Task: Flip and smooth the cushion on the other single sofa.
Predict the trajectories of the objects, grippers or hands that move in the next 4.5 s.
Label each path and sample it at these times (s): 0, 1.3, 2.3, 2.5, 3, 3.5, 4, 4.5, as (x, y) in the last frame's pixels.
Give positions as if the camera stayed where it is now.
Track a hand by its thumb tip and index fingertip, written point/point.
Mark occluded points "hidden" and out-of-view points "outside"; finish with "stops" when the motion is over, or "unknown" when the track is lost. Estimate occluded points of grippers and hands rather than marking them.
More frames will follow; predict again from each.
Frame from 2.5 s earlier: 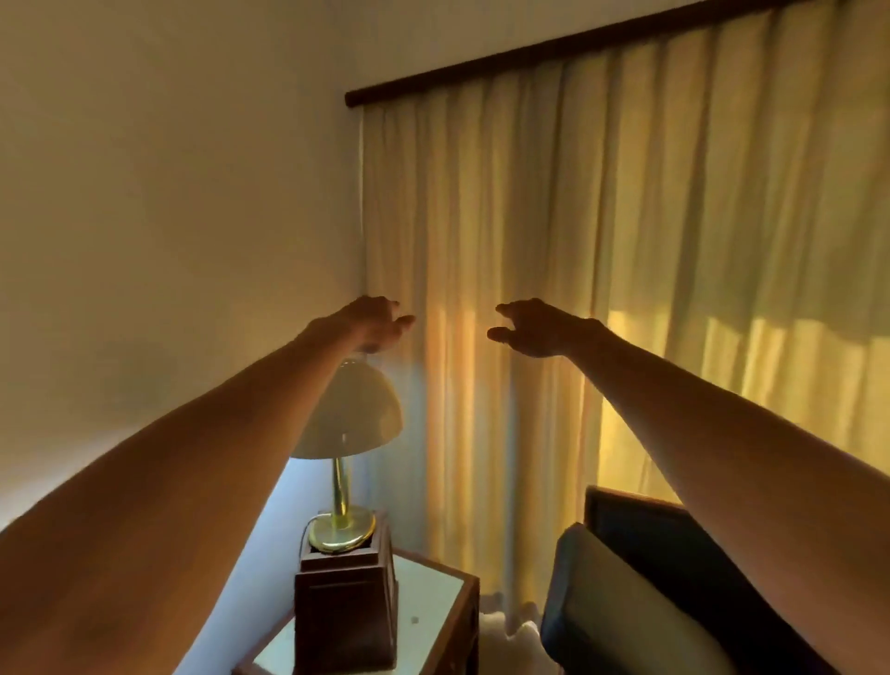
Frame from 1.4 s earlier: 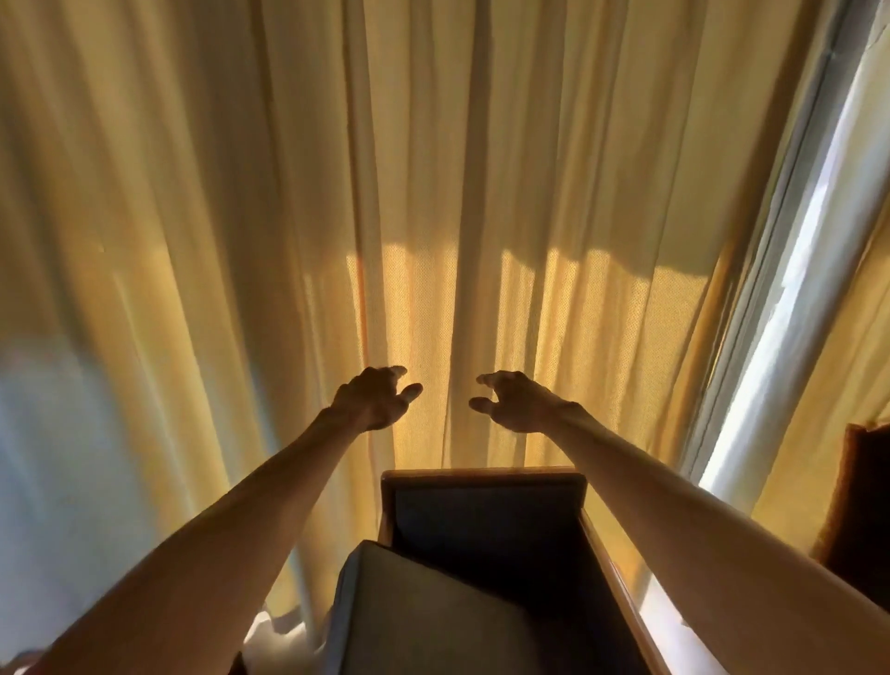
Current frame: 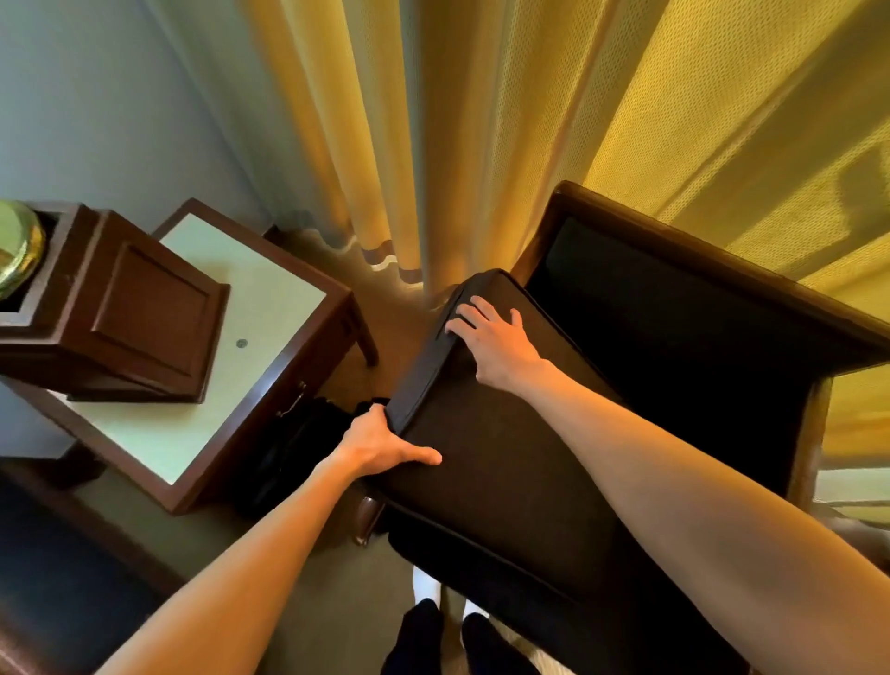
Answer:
dark cushion: (501, 445) (605, 449) (721, 496) (720, 473) (707, 473) (636, 480) (641, 454) (672, 388)
left hand: (446, 454)/(388, 412) (557, 467)/(535, 345) (699, 530)/(715, 394) (656, 506)/(670, 390) (672, 454)/(711, 393) (630, 448)/(677, 423) (591, 408)/(642, 360) (625, 370)/(652, 318)
right hand: (480, 370)/(451, 325) (693, 498)/(699, 392) (779, 512)/(825, 373) (742, 469)/(752, 401) (845, 552)/(885, 465) (714, 558)/(753, 507) (701, 525)/(747, 469) (746, 448)/(780, 391)

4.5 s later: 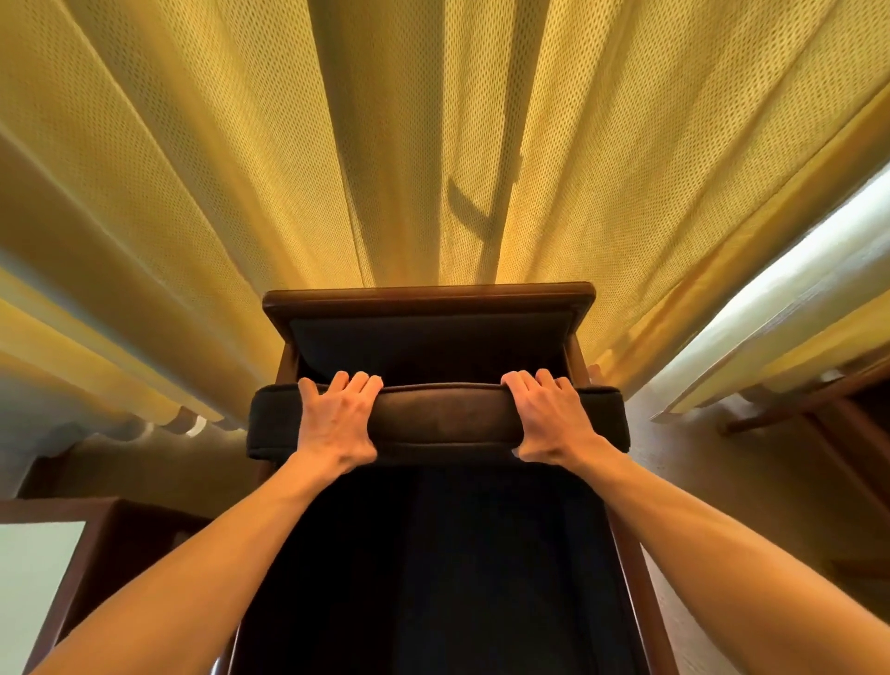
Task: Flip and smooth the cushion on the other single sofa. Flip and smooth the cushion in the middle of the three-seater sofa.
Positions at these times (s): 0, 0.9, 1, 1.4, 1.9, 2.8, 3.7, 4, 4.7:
dark cushion: (439, 429) (438, 369) (437, 368) (437, 369) (436, 367) (304, 532) hidden hidden hidden
left hand: (376, 445)/(378, 384) (367, 391)/(364, 340) (362, 395)/(372, 343) (393, 408)/(377, 340) (380, 390)/(384, 327) unknown
right hand: (509, 452)/(506, 387) (505, 374)/(506, 320) (506, 372)/(505, 318) (507, 378)/(503, 329) (503, 368)/(495, 323) unknown

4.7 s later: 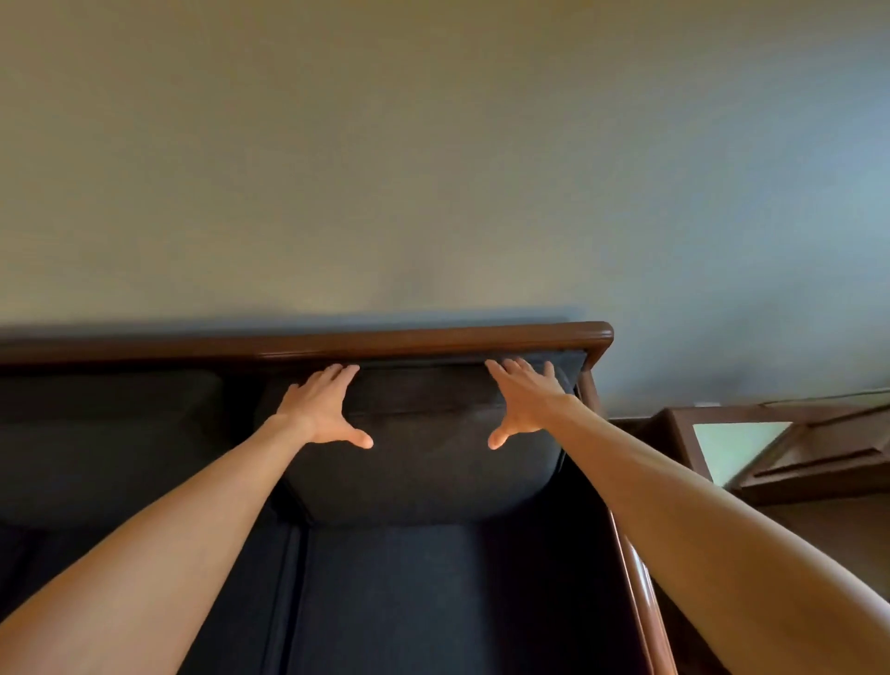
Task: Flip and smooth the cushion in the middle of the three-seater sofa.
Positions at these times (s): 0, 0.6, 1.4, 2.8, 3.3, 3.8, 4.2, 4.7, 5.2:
dark gray back cushion: (417, 445) (428, 447) (442, 438) (448, 441) (512, 441) stops
dark gray back cushion: (104, 445) (104, 445) (104, 445) (104, 445) (104, 445) (74, 455) (81, 450) (100, 449) (77, 454)
left hand: (370, 445)/(354, 362) (354, 462)/(356, 384) (372, 449)/(376, 362) (324, 435)/(341, 375) (221, 423)/(225, 382) outside outside outside outside
right hand: (491, 448)/(490, 359) (522, 458)/(510, 378) (534, 437)/(534, 363) (479, 429)/(475, 372) (335, 426)/(331, 377) (96, 458)/(111, 371) (127, 453)/(126, 368) (159, 445)/(146, 360) (1, 416)/(47, 357)

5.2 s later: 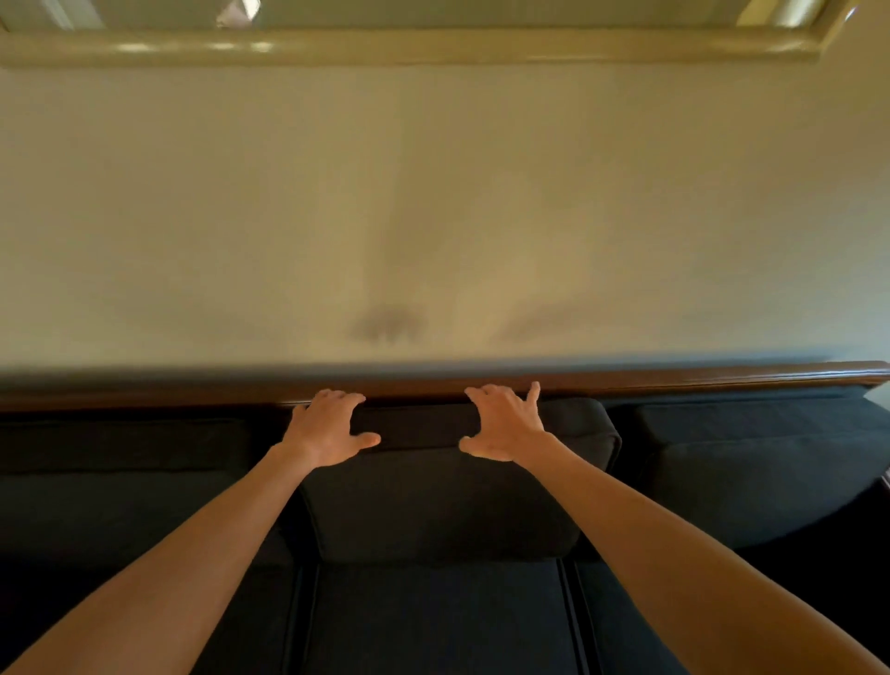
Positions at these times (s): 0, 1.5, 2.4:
dark gray back cushion: (125, 490) (199, 503) (201, 481)
left hand: (380, 433)/(362, 393) outside outside
right hand: (460, 441)/(467, 388) (142, 527)/(159, 445) (157, 484)/(159, 431)

